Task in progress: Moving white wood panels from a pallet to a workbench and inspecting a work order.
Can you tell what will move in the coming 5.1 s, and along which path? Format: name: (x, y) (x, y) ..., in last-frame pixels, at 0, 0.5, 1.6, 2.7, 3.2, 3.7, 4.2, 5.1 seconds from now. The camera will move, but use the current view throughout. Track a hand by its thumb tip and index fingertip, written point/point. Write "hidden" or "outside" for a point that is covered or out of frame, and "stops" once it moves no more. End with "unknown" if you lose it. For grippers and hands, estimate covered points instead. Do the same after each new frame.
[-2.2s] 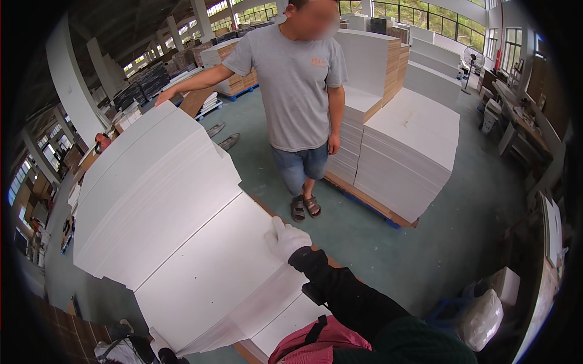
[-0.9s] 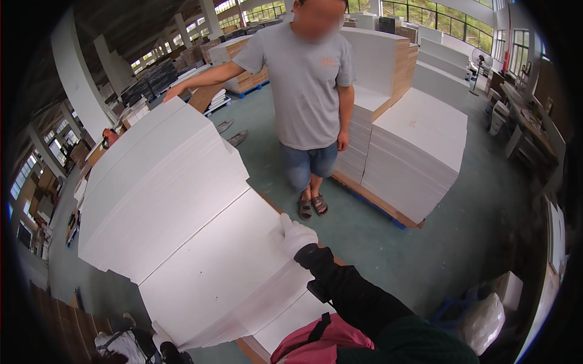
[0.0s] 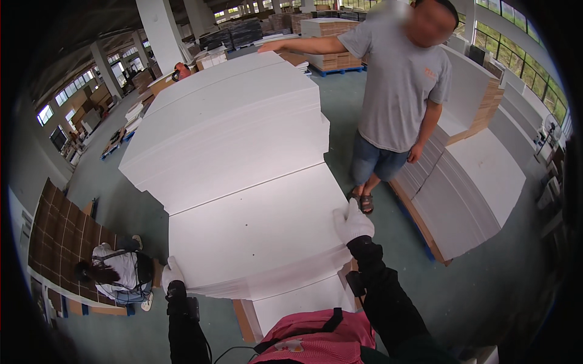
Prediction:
left hand: (170, 256)/(172, 267) (170, 257)/(173, 268) (169, 256)/(173, 266) (172, 260)/(174, 268) (173, 258)/(161, 262) (176, 251)/(173, 257) (277, 235)/(266, 231) (339, 219)/(320, 207)
right hand: (340, 212)/(355, 202) (338, 212)/(352, 205) (344, 208)/(352, 209) (343, 213)/(350, 211) (345, 207)/(353, 204) (345, 202)/(353, 197) (418, 312)/(419, 311) (433, 343)/(432, 344)

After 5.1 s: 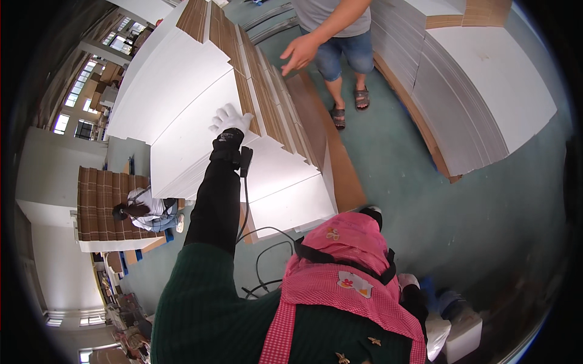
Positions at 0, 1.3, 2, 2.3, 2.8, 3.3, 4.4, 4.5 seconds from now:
left hand: (249, 117)/(230, 110) (381, 307)/(379, 313) (439, 259)/(437, 260) (439, 252)/(437, 253) (433, 250)/(430, 250) (426, 255)/(422, 254) (408, 277)/(405, 279) (406, 276)/(403, 278)
right hand: (397, 278)/(399, 279) (427, 165)/(429, 165) (440, 157)/(438, 154) (434, 152)/(433, 148) (434, 151)/(433, 148) (443, 160)/(444, 158) (442, 174)/(442, 173) (442, 174)/(442, 172)

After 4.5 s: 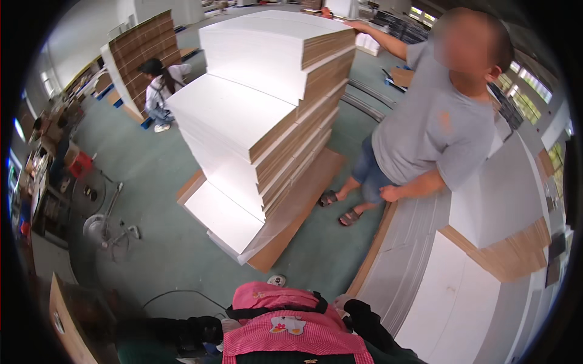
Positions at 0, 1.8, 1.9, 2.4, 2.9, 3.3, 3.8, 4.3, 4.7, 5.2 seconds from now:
printed paper work order: (433, 159) (433, 159) (433, 159) (433, 159) (444, 159) (444, 152) (446, 153) (445, 155) stops
left hand: (234, 337)/(231, 335) (288, 243)/(280, 246) (295, 222)/(288, 225) (373, 77)/(363, 79) (436, 135)/(438, 139) (450, 141)/(448, 149) (449, 138)/(448, 141) stops
right hand: (334, 306)/(335, 305) (375, 218)/(375, 219) (394, 196)/(394, 197) (437, 166)/(436, 163) (441, 150)/(439, 151) (445, 146)/(442, 146) (447, 142)/(444, 142) (447, 143)/(444, 143) (446, 141)/(443, 141) (446, 138)/(444, 138)

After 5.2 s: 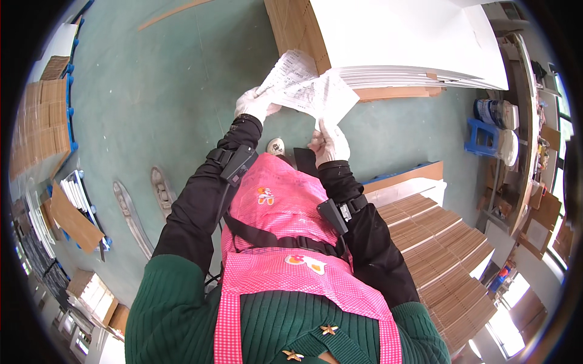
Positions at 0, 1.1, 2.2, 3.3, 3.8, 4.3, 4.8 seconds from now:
right hand: (324, 119)/(320, 123) (350, 162)/(346, 167) (350, 166)/(346, 170) stops

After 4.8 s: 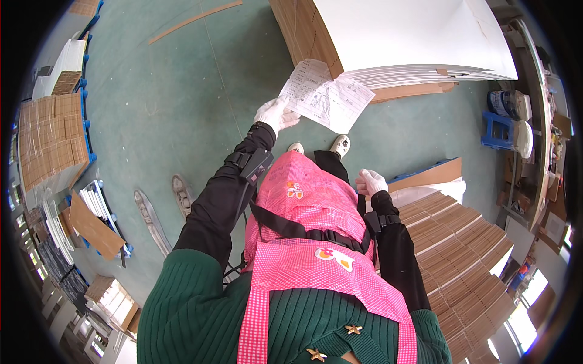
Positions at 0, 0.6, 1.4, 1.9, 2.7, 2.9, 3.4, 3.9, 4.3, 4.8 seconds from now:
left hand: (285, 97)/(288, 99) (283, 96)/(287, 99) (293, 105)/(294, 100) (295, 106)/(294, 100) (301, 106)/(298, 101) (302, 106)/(299, 100) (305, 108)/(302, 101) (304, 106)/(302, 100) (302, 105)/(298, 98) (297, 101)/(296, 97)

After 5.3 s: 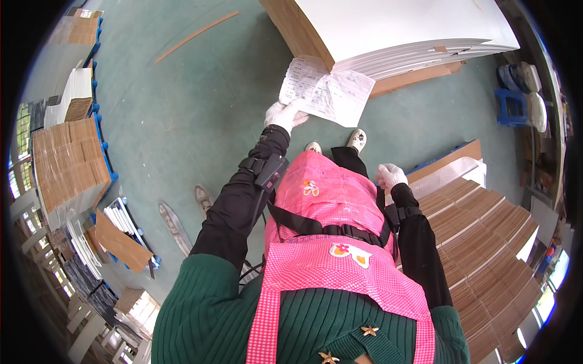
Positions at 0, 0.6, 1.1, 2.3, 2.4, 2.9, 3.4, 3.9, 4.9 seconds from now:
left hand: (300, 101)/(299, 98) (299, 102)/(298, 100) (298, 102)/(297, 100) (291, 105)/(290, 102) stops

